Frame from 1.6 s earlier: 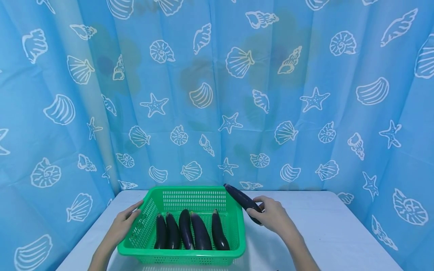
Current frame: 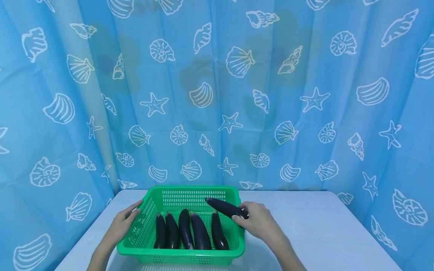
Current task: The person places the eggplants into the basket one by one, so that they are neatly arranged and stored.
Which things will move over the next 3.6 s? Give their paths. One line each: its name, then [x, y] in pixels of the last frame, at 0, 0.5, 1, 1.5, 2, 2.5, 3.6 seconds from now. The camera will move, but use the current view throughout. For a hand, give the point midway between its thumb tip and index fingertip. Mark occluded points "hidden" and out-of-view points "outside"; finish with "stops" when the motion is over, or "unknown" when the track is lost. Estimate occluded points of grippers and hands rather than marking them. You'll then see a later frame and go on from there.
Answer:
dark purple eggplant: [227, 209] [222, 206] [217, 207] [213, 214] [212, 217] [211, 218] [209, 224]
right hand: [238, 210] [232, 206] [227, 211] [222, 216] [220, 218] [218, 220] [213, 225]

